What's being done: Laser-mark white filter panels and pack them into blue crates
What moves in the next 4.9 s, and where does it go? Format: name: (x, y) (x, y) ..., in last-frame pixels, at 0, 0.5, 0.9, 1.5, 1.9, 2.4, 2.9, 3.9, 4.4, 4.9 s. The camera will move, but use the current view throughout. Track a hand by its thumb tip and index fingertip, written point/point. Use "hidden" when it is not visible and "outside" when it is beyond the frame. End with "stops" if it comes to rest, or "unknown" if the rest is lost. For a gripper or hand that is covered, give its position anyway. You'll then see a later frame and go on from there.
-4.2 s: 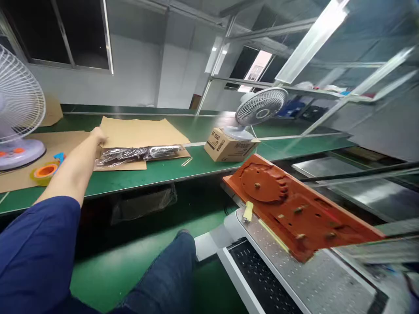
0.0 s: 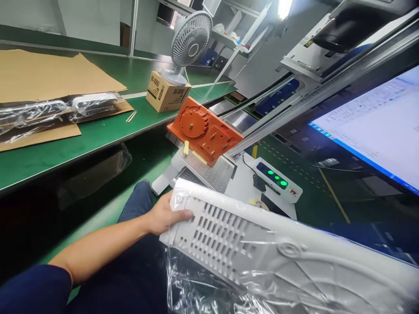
white filter panel: (295, 266) (167, 195) (184, 139) (175, 165) (143, 191) (168, 153) (206, 136) (212, 133) stops
clear plastic bag: (262, 279) (256, 248) (252, 230) (200, 246) (205, 242) (193, 223) (218, 197) (223, 190) (224, 193) (228, 192)
left hand: (193, 216)/(194, 202) (107, 191)/(107, 182) (106, 181)/(120, 171) (122, 173)/(70, 117) (123, 181)/(93, 147) (128, 126)/(109, 105) (178, 115)/(171, 103) (185, 112)/(179, 104) (187, 113)/(189, 91) (201, 119)/(202, 104)

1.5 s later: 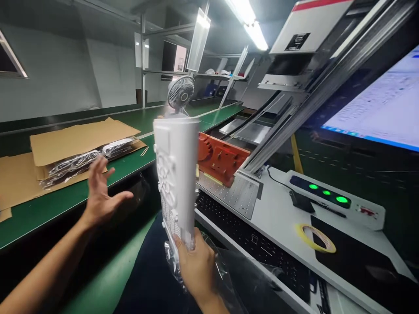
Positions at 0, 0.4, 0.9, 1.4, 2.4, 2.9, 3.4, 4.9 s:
white filter panel: (177, 188) (148, 208) (172, 178) (210, 160) (217, 156) stops
clear plastic bag: (213, 275) (220, 272) (211, 253) (238, 223) (245, 214) (249, 220) (252, 217) outside
left hand: (132, 195)/(102, 161) (128, 196)/(112, 176) (137, 161)/(125, 149) (182, 146)/(175, 137) (189, 143)/(184, 137) (191, 143)/(189, 127) (204, 146)/(203, 134) (280, 277)/(270, 252)
right hand: (177, 234)/(180, 233) (182, 245)/(182, 238) (211, 217)/(216, 219) (240, 187)/(251, 197) (248, 178)/(254, 184) (248, 177)/(253, 183) (248, 175)/(256, 179) (261, 307)/(251, 306)

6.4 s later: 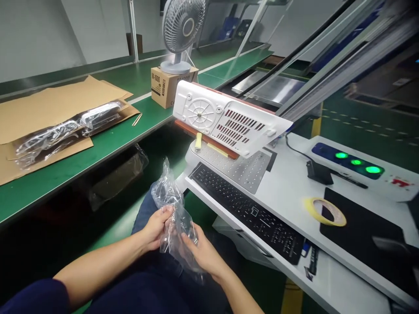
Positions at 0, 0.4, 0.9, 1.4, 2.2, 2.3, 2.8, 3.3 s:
clear plastic bag: (174, 218) (181, 229) (176, 223) (169, 223) (201, 226) (202, 227) (184, 220) (195, 217)
left hand: (175, 208)/(171, 216) (164, 199)/(159, 201) (166, 193)/(161, 190) (155, 196)/(152, 187) (171, 194)/(181, 189) (174, 196)/(183, 189) (166, 209)/(167, 209) (166, 180)/(161, 191)
right hand: (183, 232)/(186, 221) (197, 213)/(202, 208) (194, 242)/(197, 225) (197, 217)/(193, 216) (242, 221)/(239, 216) (241, 219)/(239, 215) (208, 244)/(204, 236) (227, 191)/(226, 199)

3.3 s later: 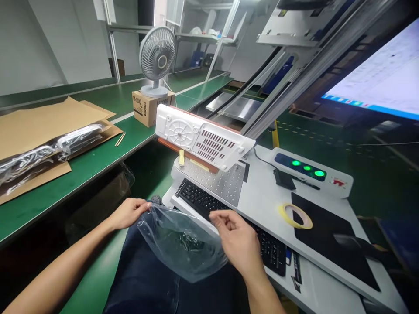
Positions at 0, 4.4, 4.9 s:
clear plastic bag: (183, 242) (176, 235) (176, 248)
right hand: (210, 212)/(211, 218) (187, 241)/(188, 244) (184, 235)/(187, 243)

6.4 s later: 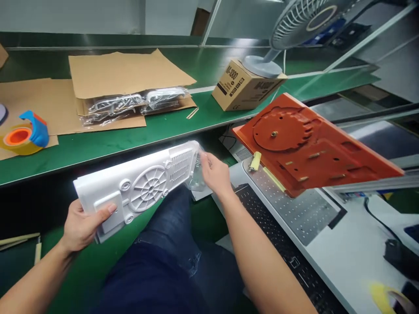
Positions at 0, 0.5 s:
white filter panel: (149, 186) (160, 195)
clear plastic bag: (198, 177) (191, 173)
left hand: (116, 204)/(111, 195) (139, 195)/(133, 191)
right hand: (202, 155)/(198, 154) (188, 164)/(186, 160)

